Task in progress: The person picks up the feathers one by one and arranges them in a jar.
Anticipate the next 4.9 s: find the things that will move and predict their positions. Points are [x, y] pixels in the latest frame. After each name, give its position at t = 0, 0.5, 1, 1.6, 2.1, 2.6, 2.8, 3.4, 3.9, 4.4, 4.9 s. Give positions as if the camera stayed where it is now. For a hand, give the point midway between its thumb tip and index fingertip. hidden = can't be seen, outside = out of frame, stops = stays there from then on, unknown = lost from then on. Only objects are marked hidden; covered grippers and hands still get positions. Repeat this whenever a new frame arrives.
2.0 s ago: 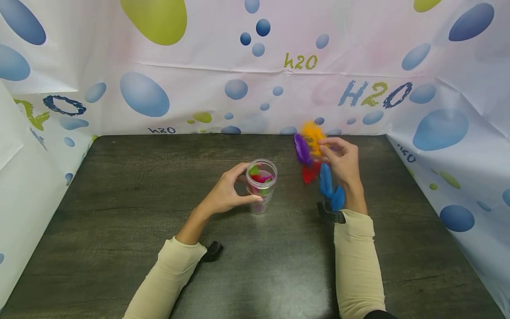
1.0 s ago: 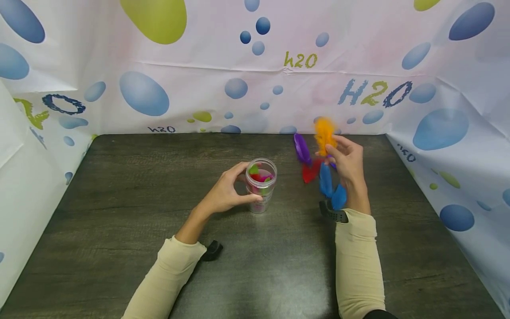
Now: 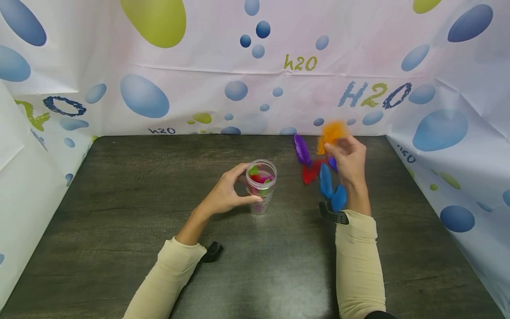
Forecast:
fluffy orange feather: [331, 136] [330, 138] [324, 145] [320, 146] [315, 146] [308, 145] [306, 145] [301, 144] [290, 147] [270, 155] [265, 163]
right hand: [327, 138] [331, 135] [330, 136] [327, 135] [324, 133] [319, 132] [317, 130] [313, 129] [300, 131] [278, 141] [273, 153]

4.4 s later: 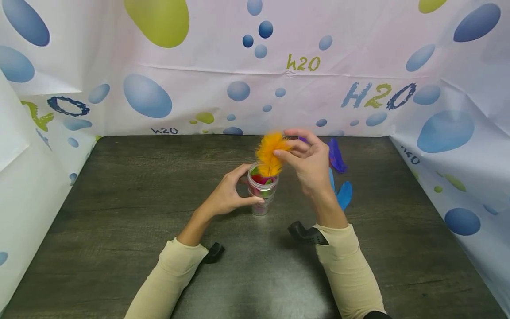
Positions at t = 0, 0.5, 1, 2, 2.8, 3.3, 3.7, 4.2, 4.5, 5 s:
fluffy orange feather: [272, 155] [266, 164] [267, 169] [264, 177] [268, 181] stops
right hand: [279, 142] [274, 154] [277, 156] [268, 158] [311, 142] [315, 143] [319, 146] [325, 152] [327, 154] [327, 161]

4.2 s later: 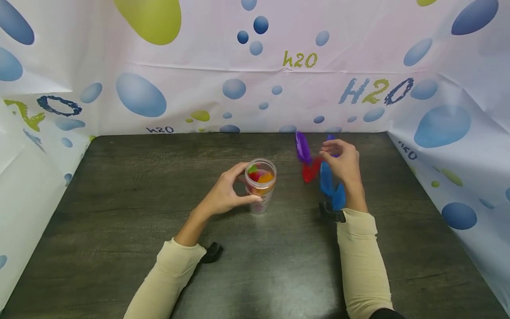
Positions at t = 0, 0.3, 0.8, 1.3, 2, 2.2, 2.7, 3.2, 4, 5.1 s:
light blue feather: [326, 179] [326, 179] [326, 179] [326, 180] [325, 178] [326, 176] [325, 171] [326, 167] [330, 162] [332, 164]
right hand: [322, 148] [325, 151] [325, 158] [326, 162] [327, 160] [329, 156] [334, 150] [335, 147] [342, 139] [346, 137]

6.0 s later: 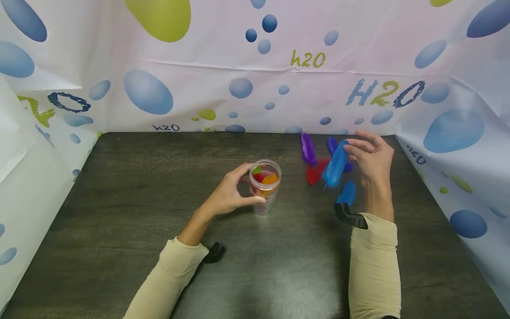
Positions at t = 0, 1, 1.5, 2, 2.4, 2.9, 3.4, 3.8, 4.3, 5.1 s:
light blue feather: [336, 165] [329, 164] [325, 159] [317, 154] [312, 149] [304, 143] [292, 142] [282, 143] [275, 146] [269, 166]
right hand: [350, 136] [344, 134] [342, 129] [334, 122] [328, 116] [321, 107] [307, 106] [296, 107] [288, 111] [277, 137]

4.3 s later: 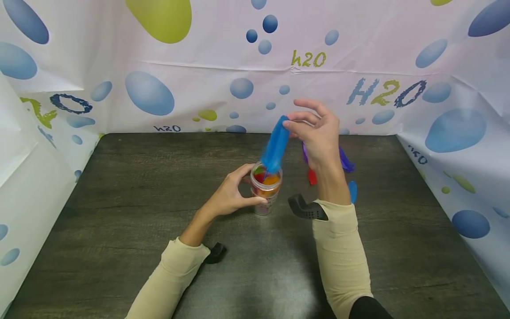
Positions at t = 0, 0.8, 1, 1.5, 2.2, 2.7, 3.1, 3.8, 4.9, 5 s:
light blue feather: [276, 146] [270, 166] [269, 170] [268, 191] stops
right hand: [288, 111] [278, 137] [276, 140] [284, 135] [319, 135] [325, 136] [331, 135] [341, 143] [340, 150] [340, 150]

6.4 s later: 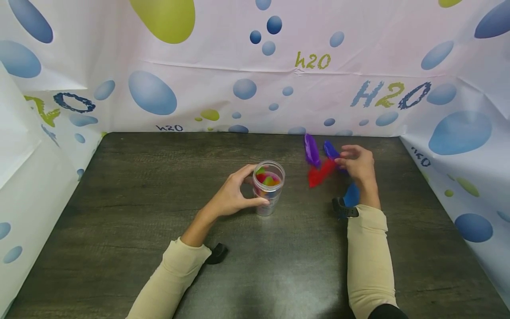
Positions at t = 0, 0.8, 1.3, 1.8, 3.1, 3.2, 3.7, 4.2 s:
red feather: [321, 174] [325, 168] [325, 168] [327, 165] [322, 166] [322, 166] [325, 166] [321, 164]
right hand: [340, 154] [343, 143] [342, 142] [347, 136] [341, 133] [341, 133] [340, 130] [333, 124]

